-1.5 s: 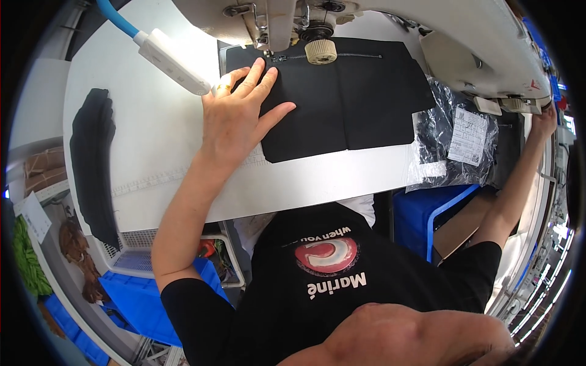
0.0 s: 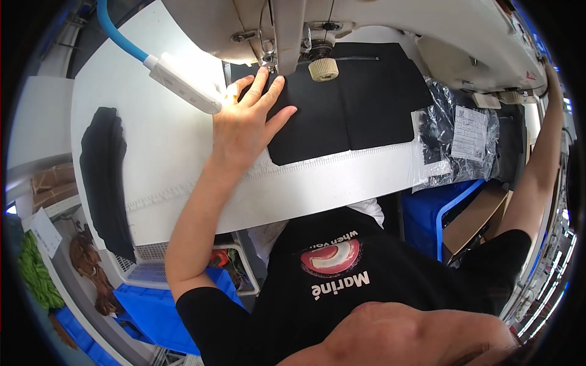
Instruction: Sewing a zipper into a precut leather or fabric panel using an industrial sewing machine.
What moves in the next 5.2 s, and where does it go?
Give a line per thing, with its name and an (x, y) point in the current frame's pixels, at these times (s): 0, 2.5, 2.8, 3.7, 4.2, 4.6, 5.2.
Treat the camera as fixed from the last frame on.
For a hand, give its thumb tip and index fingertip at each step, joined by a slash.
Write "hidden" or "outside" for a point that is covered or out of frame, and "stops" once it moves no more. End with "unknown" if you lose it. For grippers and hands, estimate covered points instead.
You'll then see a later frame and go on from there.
black fabric panel with sewn zipper: (339, 102) (334, 102) (310, 190) (338, 212) (338, 214) (281, 186) (262, 187)
small thread snips: hidden hidden hidden (349, 101) (346, 51) hidden hidden
left hand: (290, 109)/(280, 83) (281, 103)/(279, 80) (309, 149)/(320, 120) (335, 200)/(332, 173) (332, 197)/(331, 171) (223, 180)/(216, 170) (209, 196)/(206, 187)

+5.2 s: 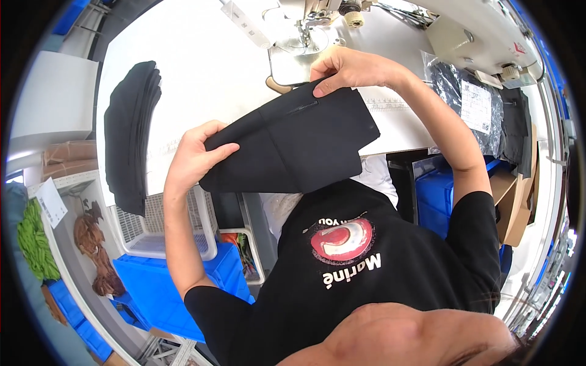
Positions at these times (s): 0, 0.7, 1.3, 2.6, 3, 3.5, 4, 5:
black fabric panel with sewn zipper: (288, 139) (295, 136) (164, 286) hidden hidden hidden hidden hidden
black fabric panel with precut slot: hidden hidden hidden hidden hidden (92, 112) (201, 99) (289, 126)
left hand: (236, 144)/(234, 138) (255, 134)/(254, 133) (166, 310)/(163, 304) (134, 111)/(135, 114) (131, 116)/(128, 121) (116, 131)/(111, 128) (240, 97)/(237, 78) (294, 51)/(273, 50)
right hand: (317, 98)/(314, 95) (324, 88)/(317, 89) (335, 54)/(328, 59) (354, 82)/(346, 80) (390, 146)/(385, 134) (524, 117)/(527, 121) (531, 112)/(532, 112) (525, 106)/(526, 107)

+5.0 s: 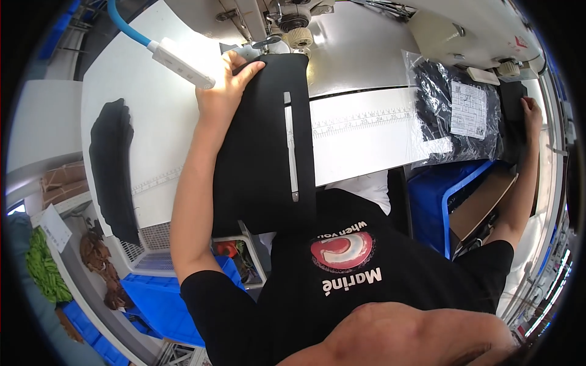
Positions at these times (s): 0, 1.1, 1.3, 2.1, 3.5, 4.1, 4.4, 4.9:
black fabric panel with precut slot: (264, 146) (268, 146) (269, 145) (262, 146) (268, 138) (254, 146) (261, 159) (270, 157)
left hand: (260, 65)/(238, 67) (265, 72)/(249, 68) (261, 69)/(255, 64) (257, 64)/(241, 68) (255, 53)/(235, 61) (227, 85)/(217, 61) (260, 131)/(260, 108) (285, 141)/(289, 119)
right hand: (524, 96)/(525, 96) (527, 90)/(533, 89) (470, 102)/(454, 83) (293, 102)/(285, 94) (290, 93)/(284, 75) (509, 115)/(510, 99) (508, 98)/(509, 96) (527, 105)/(523, 101)

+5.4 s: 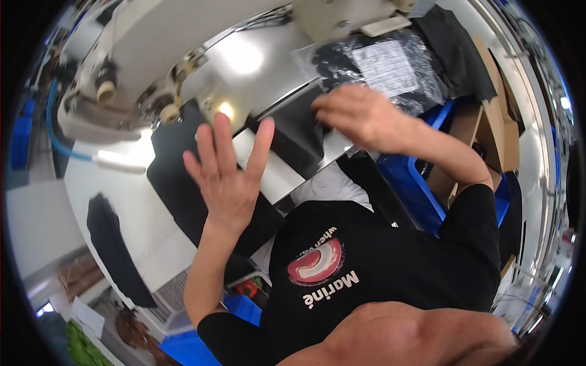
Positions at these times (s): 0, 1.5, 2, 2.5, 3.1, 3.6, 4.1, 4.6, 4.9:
dark gray folded fabric piece: (295, 128) (287, 143) (287, 145) (290, 135) (292, 133) (285, 161) (273, 157) stops
labeled clear plastic bag of black parts: (377, 73) (377, 73) (377, 73) (377, 73) (377, 73) (377, 73) (365, 82) (361, 86) (367, 78)
left hand: (238, 149)/(265, 122) (251, 160)/(247, 162) (248, 168)/(240, 161) (244, 148)/(241, 140) (244, 163)/(249, 158) (259, 158)/(237, 147) (252, 150)/(239, 135) unknown
right hand: (339, 121)/(324, 111) (343, 140)/(348, 141) (340, 139)/(349, 138) (343, 139)/(347, 137) (319, 183)/(313, 147) (332, 214)/(336, 199) (411, 67)/(405, 29) (405, 71)/(401, 45) (422, 47)/(416, 30)

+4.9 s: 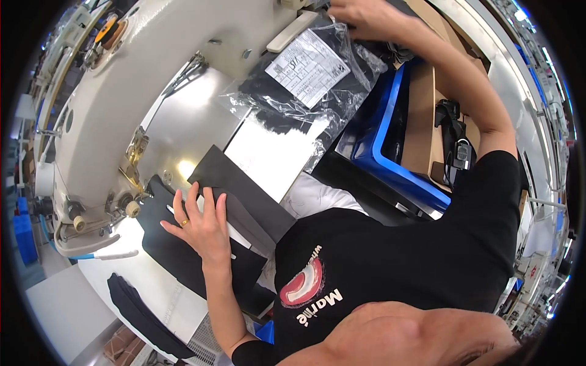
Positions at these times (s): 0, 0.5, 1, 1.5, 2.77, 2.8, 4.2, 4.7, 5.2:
black zipper: hidden hidden hidden (253, 221) (244, 204) (243, 202) (231, 205) stops
labeled clear plastic bag of black parts: (302, 87) (288, 93) (298, 90) stops
left hand: (220, 197)/(207, 189) (218, 198)/(206, 190) (219, 197)/(207, 190) (211, 201)/(204, 184) (216, 195)/(203, 183) (216, 194)/(202, 183) (204, 198)/(198, 189) stops
right hand: (345, 30)/(332, 15) (315, 92)/(311, 65) outside (233, 207)/(229, 202) (245, 182)/(223, 188) (245, 180)/(223, 185) (226, 181)/(200, 175) stops

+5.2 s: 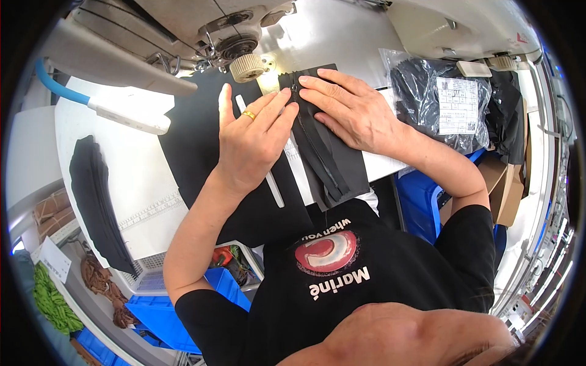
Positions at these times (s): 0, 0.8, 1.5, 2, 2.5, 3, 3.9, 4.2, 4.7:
black fabric panel with precut slot: (234, 165) (234, 165) (234, 165) (234, 165) (220, 182) (233, 161) (237, 164) stops
dark gray folded fabric piece: (327, 137) (328, 137) (329, 129) (329, 132) (307, 148) (308, 145) (311, 150) stops
black zipper: (312, 145) (311, 143) (316, 136) (312, 138) (287, 159) (276, 143) stops
left hand: (287, 119)/(291, 104) (287, 96)/(288, 89) (304, 139)/(288, 89) (310, 182)/(284, 131) (221, 257)/(223, 227) (270, 237)/(278, 214) (271, 234)/(280, 213) (272, 235)/(280, 213) (254, 150)/(245, 129)
right hand: (321, 115)/(309, 94) (338, 183)/(322, 174) (335, 177)/(325, 148) (315, 120)/(307, 88) (291, 135)/(280, 104) (287, 123)/(268, 98) (288, 120)/(265, 97) (288, 119)/(265, 96) (288, 123)/(272, 98)

